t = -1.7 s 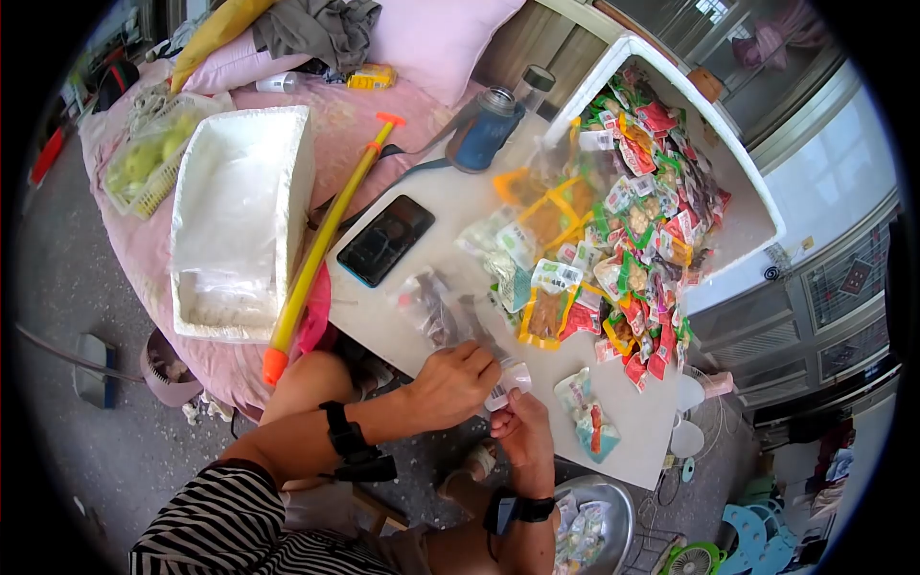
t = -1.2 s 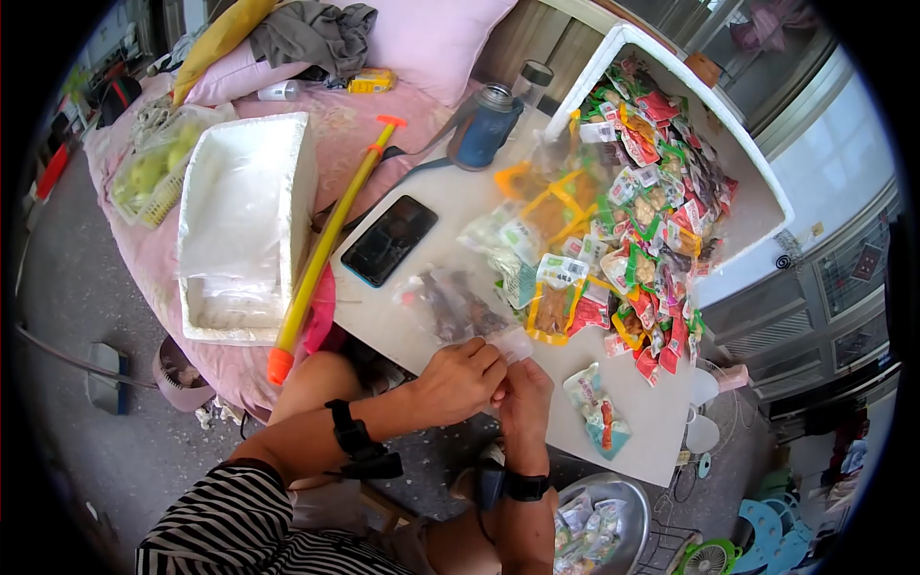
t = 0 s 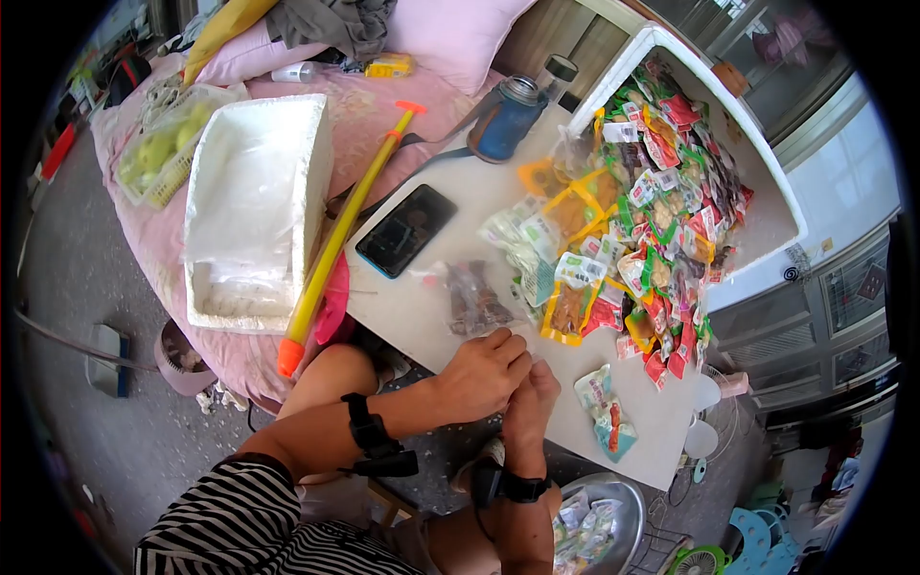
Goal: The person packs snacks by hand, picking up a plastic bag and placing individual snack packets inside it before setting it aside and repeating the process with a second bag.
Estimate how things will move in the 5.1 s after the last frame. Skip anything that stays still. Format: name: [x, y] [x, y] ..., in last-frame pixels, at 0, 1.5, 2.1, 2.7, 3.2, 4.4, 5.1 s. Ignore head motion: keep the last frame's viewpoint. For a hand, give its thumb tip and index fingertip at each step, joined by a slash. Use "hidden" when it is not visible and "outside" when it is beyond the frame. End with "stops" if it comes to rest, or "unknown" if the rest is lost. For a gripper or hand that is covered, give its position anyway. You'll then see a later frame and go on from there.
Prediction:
clear zip bag with dark snacks: [477, 305] [480, 307] [494, 310] [533, 354] [525, 381] [490, 395] [633, 530]
dark snack packet with white and red label: [483, 308] [482, 301] [494, 300] [514, 341] [531, 377] [499, 394] [645, 529]
left hand: [511, 385]/[514, 369] [497, 376]/[505, 363] [493, 389]/[526, 350] [503, 374]/[547, 348] [533, 354]/[540, 356] [513, 343]/[515, 332] [541, 364]/[552, 352]
right hand: [514, 363]/[513, 363] [541, 358]/[545, 345] [555, 363]/[554, 347] [592, 364]/[594, 344] [557, 373]/[568, 346] [560, 400]/[556, 406] [654, 569]/[647, 563]

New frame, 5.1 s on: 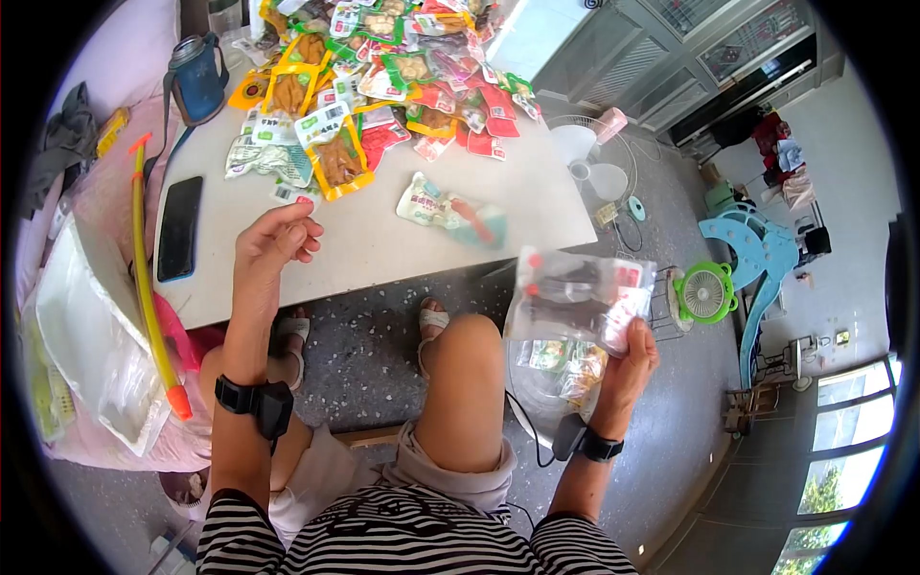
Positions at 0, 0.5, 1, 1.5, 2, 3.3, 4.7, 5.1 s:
clear zip bag with dark snacks: [578, 299] [577, 322] hidden hidden hidden hidden hidden hidden
dark snack packet with white and red label: [589, 290] [581, 329] hidden hidden hidden hidden hidden hidden
clear zip bag: hidden hidden hidden hidden hidden [313, 232] [272, 210] [280, 211]
left hand: [299, 226]/[310, 208] [315, 236]/[312, 222] [301, 243]/[296, 234] [239, 231]/[240, 225] [77, 341]/[70, 336] [283, 251]/[273, 221] [311, 277]/[289, 258] [318, 280]/[308, 265]
right hand: [636, 323]/[622, 321] [595, 359]/[586, 358] [578, 314]/[555, 291] [283, 239]/[280, 240] [301, 256]/[294, 250] [349, 198]/[341, 202] [314, 221]/[317, 219] [330, 200]/[337, 192]

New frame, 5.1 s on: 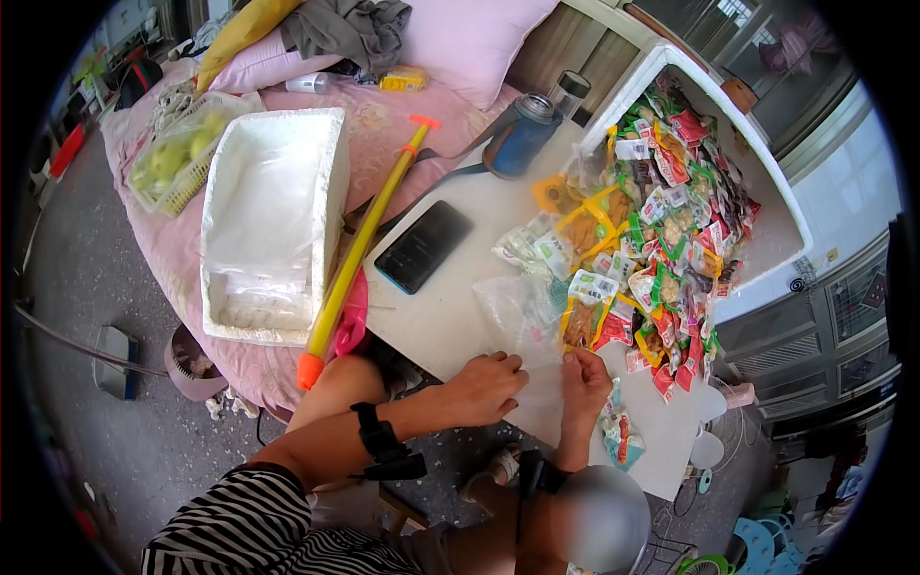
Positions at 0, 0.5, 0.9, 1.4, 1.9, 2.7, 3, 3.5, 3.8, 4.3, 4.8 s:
clear zip bag: [523, 328] [523, 338] [515, 331] [496, 325] [494, 323] [493, 316] [491, 316] [490, 332] [489, 332] [493, 330] [467, 324]
yellow-edged snack packet: [586, 310] [586, 310] [586, 310] [586, 310] [586, 310] [591, 327] [605, 362] [551, 373] [531, 377] [495, 348] [460, 330]
left hand: [508, 403]/[512, 387] [525, 386]/[520, 380] [519, 382]/[524, 372] [520, 390]/[533, 365] [523, 388]/[525, 376] [516, 361]/[512, 362] [519, 359]/[518, 358] [527, 367]/[536, 358] [528, 371]/[537, 364] [533, 380]/[545, 371] [526, 379]/[531, 368]
right hand: [564, 357]/[569, 353] [543, 374]/[541, 373] [559, 372]/[562, 373] [550, 363]/[554, 365] [553, 361]/[556, 349] [580, 340]/[598, 333] [606, 377]/[598, 379] [547, 393]/[538, 395] [559, 387]/[554, 381] [543, 383]/[536, 383] [564, 364]/[552, 362]

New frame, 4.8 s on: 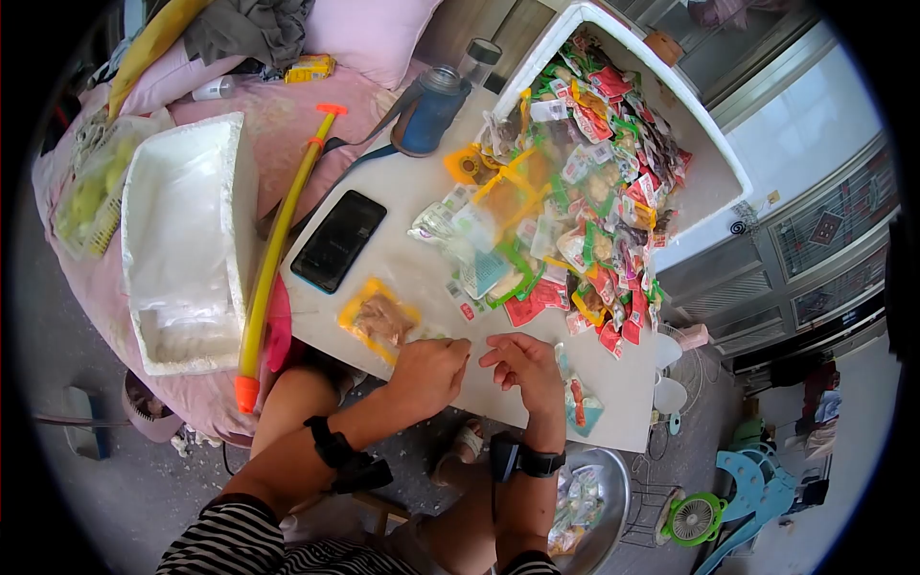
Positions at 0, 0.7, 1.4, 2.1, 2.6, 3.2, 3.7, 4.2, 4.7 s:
clear zip bag: [391, 316] [397, 314] [394, 317] [403, 319] [407, 317] [420, 302] [413, 298] [413, 302] [423, 301]
yellow-edged snack packet: [385, 323] [387, 324] [380, 324] [368, 313] [375, 323] [390, 306] [384, 303] [386, 304] [395, 306]
yellow-edged snack packet: [493, 207] [503, 206] [509, 356] [425, 327] [418, 311] [431, 295] [424, 293] [426, 294] [438, 296]
yellow-edged snack packet: [526, 175] [526, 175] [526, 175] [526, 175] [526, 175] [526, 175] [526, 175] [508, 239] [510, 350]
left hand: [462, 362]/[465, 351] [453, 375]/[449, 368] [456, 350]/[459, 337] [469, 370]/[470, 355] [472, 380]/[481, 356] [466, 371]/[478, 337] [453, 367]/[449, 362] [452, 371]/[450, 364] [459, 352]/[456, 352]
right hand: [499, 340]/[486, 340] [496, 223]/[503, 224] [512, 371]/[507, 358] [478, 359]/[474, 354] [472, 350]/[460, 350] [474, 347]/[469, 337] [513, 240]/[512, 229] [523, 254]/[526, 256] [540, 360]/[536, 352]

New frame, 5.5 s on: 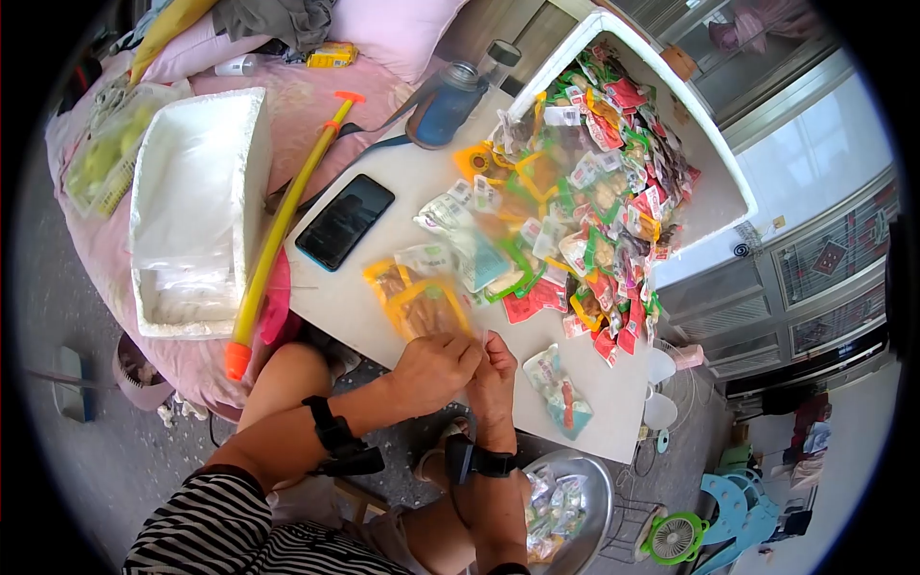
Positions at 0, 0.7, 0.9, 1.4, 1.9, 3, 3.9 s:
clear zip bag: [421, 299] [415, 295] [414, 298] [431, 303] [484, 353] [496, 393] [584, 483]
yellow-edged snack packet: [436, 316] [408, 291] [408, 294] [421, 293] hidden [522, 412] [600, 497]
left hand: [458, 366]/[474, 343] [463, 373]/[471, 351] [461, 376]/[462, 357] [445, 383]/[490, 344] [470, 342]/[488, 333] [483, 353]/[483, 345] [475, 344]/[475, 344]
right hand: [473, 343]/[470, 333] [462, 347]/[456, 334] [490, 352]/[496, 332] [501, 337]/[501, 326] [532, 378]/[548, 335] [529, 366]/[524, 367] [623, 492]/[620, 491]

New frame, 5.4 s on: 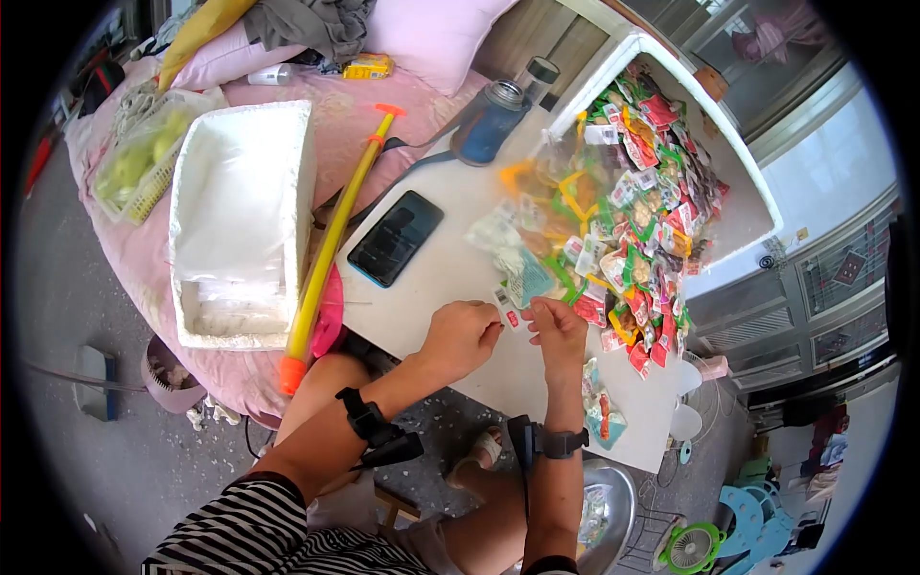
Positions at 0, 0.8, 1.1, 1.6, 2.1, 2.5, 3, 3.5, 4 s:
empty clear zip bag: hidden [242, 227] [258, 229] [503, 332] [527, 349] [497, 347] [512, 347] [531, 359] [649, 373]
left hand: [496, 327]/[493, 325] [225, 233]/[225, 235] [237, 212]/[230, 218] [485, 305]/[481, 303] [524, 381]/[512, 360] [516, 374]/[505, 358] [518, 374]/[506, 362] [505, 349]/[503, 347] [506, 352]/[497, 352]
right hand: [536, 307]/[530, 303] [504, 350]/[503, 340] [510, 354]/[507, 344] [528, 348]/[512, 342] [533, 348]/[530, 351] [530, 348]/[530, 359] [529, 345]/[528, 354] [561, 348]/[553, 351] [668, 414]/[660, 422]

